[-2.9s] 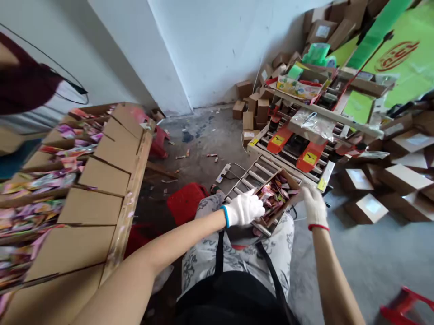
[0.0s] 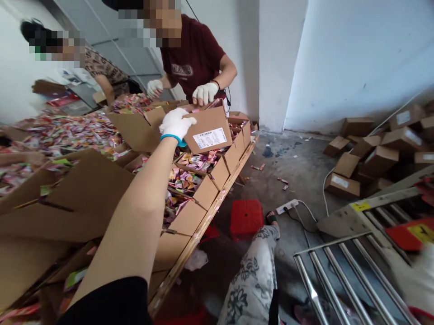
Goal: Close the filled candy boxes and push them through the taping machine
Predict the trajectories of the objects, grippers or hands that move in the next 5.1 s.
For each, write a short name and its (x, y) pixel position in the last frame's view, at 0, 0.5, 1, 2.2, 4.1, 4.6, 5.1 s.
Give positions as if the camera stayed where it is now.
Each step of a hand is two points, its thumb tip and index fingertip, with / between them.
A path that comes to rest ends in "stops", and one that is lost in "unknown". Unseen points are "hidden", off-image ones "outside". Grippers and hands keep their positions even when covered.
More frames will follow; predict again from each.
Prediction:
cardboard candy box: (205, 129) (324, 230) outside outside hidden hidden hidden
cardboard candy box: hidden hidden hidden hidden (152, 123) (377, 291) outside
left hand: (195, 111)/(184, 115) (297, 235)/(287, 226) outside (374, 314)/(359, 268) (137, 108)/(129, 113) outside/(327, 306) outside/(386, 323)

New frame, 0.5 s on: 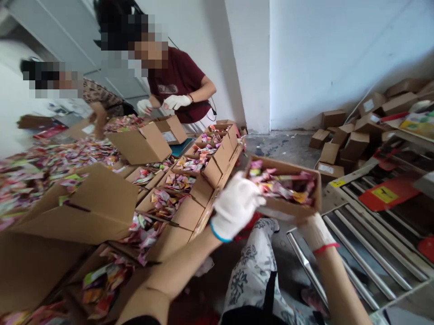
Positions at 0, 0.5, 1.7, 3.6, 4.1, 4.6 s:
cardboard candy box: (283, 190) (379, 290) (361, 270) hidden hidden hidden
cardboard candy box: hidden hidden hidden (148, 134) (329, 229) (383, 276)
left hand: (265, 196)/(260, 193) (357, 310)/(358, 298) (347, 262)/(333, 229) (135, 123)/(129, 128) (311, 263)/(299, 251) (347, 286)/(351, 262)

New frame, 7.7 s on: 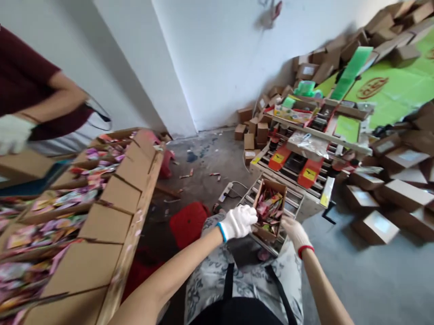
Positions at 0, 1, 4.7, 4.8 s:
cardboard candy box: (114, 172) (114, 172) (284, 213) (279, 216)
left hand: (256, 227)/(252, 223) (266, 221)/(273, 209) (289, 217)/(285, 205) (269, 211)/(265, 205)

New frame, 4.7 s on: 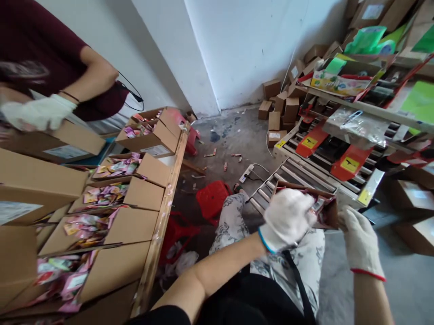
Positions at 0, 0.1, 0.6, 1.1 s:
cardboard candy box: (309, 208) (302, 210) (293, 208) (297, 211)
left hand: (316, 218)/(312, 203) (291, 206)/(287, 198) (289, 211)/(290, 211) (288, 210)/(294, 202)
right hand: (344, 213)/(340, 208) (326, 212)/(328, 213) (297, 228)/(300, 212) (313, 197)/(322, 189)

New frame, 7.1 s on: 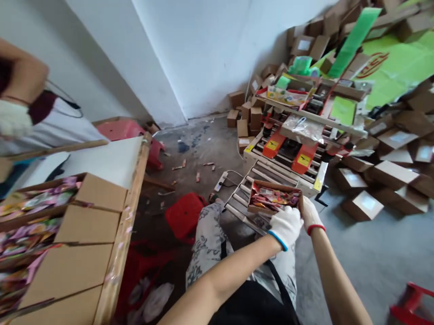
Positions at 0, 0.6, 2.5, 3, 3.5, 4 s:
cardboard candy box: (78, 194) (78, 194) (61, 207) (55, 197) (167, 173) (264, 196)
left hand: (303, 225)/(296, 219) (264, 205)/(266, 197) (82, 184)/(67, 188) (38, 182)/(40, 190) (193, 187)/(189, 182) (296, 209)/(289, 193)
right hand: (292, 197)/(293, 196) (275, 209)/(276, 200) (234, 201)/(234, 192) (147, 201)/(153, 196) unknown

